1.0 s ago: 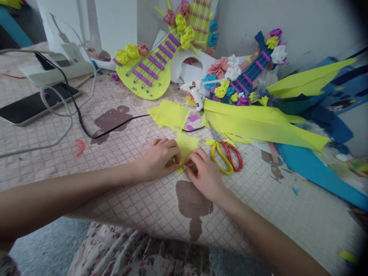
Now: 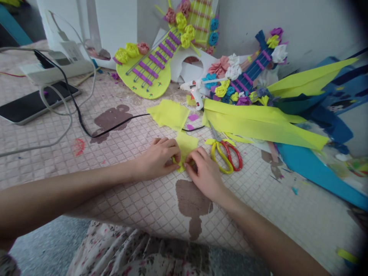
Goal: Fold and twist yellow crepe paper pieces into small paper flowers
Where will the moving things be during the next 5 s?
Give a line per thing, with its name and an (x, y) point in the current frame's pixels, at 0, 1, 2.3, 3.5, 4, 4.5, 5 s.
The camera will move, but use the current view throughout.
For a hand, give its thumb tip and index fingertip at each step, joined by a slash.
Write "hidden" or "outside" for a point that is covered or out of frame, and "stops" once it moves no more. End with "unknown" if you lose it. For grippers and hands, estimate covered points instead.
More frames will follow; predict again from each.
left hand: (177, 164)/(177, 162) (177, 172)/(177, 164) (181, 171)/(177, 162) (176, 161)/(176, 162) (182, 169)/(177, 162) (182, 170)/(177, 162) (177, 161)/(176, 158)
right hand: (187, 163)/(188, 164) (182, 172)/(185, 165) (188, 164)/(188, 165) (186, 163)/(188, 165) (187, 164)/(188, 165) (191, 160)/(191, 161) (182, 164)/(187, 159)

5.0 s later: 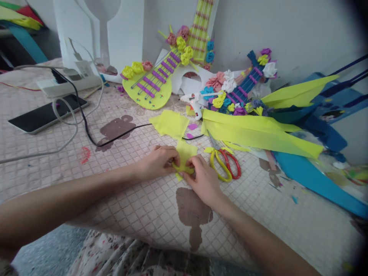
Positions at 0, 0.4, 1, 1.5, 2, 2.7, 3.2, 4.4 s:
small yellow crepe paper piece: (185, 157) (185, 157) (184, 155) (183, 157) (184, 158) (183, 159) (179, 158) (191, 162)
left hand: (177, 169)/(176, 166) (177, 163)/(174, 158) (181, 165)/(175, 158) (175, 158)/(176, 152) (179, 162)/(175, 152) (180, 162)/(173, 156) (175, 151)/(174, 149) (183, 166)/(188, 153)
right hand: (183, 172)/(187, 167) (182, 171)/(187, 167) (178, 177)/(186, 166) (177, 178)/(185, 167) (190, 166)/(190, 162) (191, 166)/(190, 166) (196, 162)/(194, 160) (199, 161)/(201, 151)

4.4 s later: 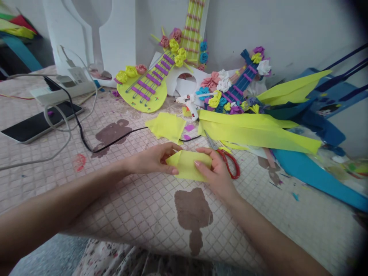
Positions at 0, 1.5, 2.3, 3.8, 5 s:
left hand: (179, 169)/(184, 156) (175, 175)/(177, 175) (175, 174)/(174, 175) (176, 171)/(176, 172) (176, 173)/(177, 173)
right hand: (196, 163)/(198, 152) (193, 176)/(191, 177) (189, 179)/(188, 181) (188, 175)/(188, 178) (186, 175)/(185, 177)

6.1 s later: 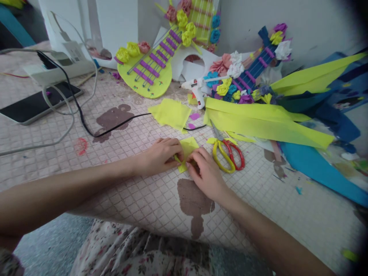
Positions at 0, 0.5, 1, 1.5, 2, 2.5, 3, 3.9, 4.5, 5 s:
left hand: (179, 162)/(179, 162) (179, 167)/(181, 161) (180, 164)/(181, 161) (182, 154)/(182, 154) (184, 170)/(183, 162) (189, 183)/(184, 164) (182, 171)/(183, 165) (178, 156)/(182, 156) (175, 144)/(176, 139) (178, 143)/(178, 143)
right hand: (189, 164)/(188, 165) (188, 164)/(187, 165) (181, 167)/(187, 164) (183, 167)/(188, 164) (197, 162)/(191, 160) (192, 166)/(191, 160) (192, 166)/(190, 163) (196, 159)/(193, 158) stops

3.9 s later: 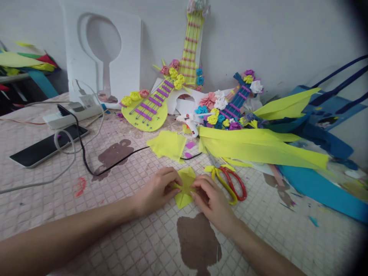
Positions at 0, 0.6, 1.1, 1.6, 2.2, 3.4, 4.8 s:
small yellow crepe paper piece: (185, 187) (184, 187) (183, 187) (186, 184) (187, 172) (180, 185) (180, 187)
left hand: (177, 190)/(181, 189) (173, 176)/(174, 171) (176, 175)/(176, 175) (183, 173)/(179, 173) (179, 181)/(178, 169) (171, 188)/(179, 175) (167, 195)/(163, 197)
right hand: (195, 192)/(192, 191) (195, 194)/(191, 192) (194, 191)/(192, 194) (203, 187)/(199, 183) (203, 188)/(199, 180) (199, 192)/(194, 193) (196, 194)/(195, 197)

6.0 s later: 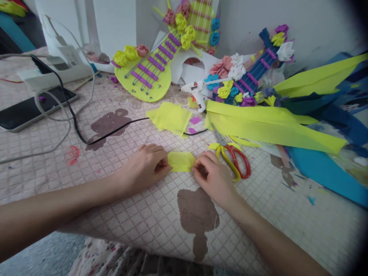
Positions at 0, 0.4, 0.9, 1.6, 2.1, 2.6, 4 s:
left hand: (166, 166)/(162, 169) (166, 166)/(161, 169) (167, 166)/(161, 169) (166, 167)/(160, 170) (168, 166)/(169, 169) (174, 168)/(168, 167) (170, 164)/(170, 154)
right hand: (196, 168)/(197, 171) (196, 168)/(197, 171) (195, 168)/(197, 171) (195, 169)/(197, 172) (196, 168)/(193, 169) (190, 168)/(194, 168) (199, 163)/(197, 162)

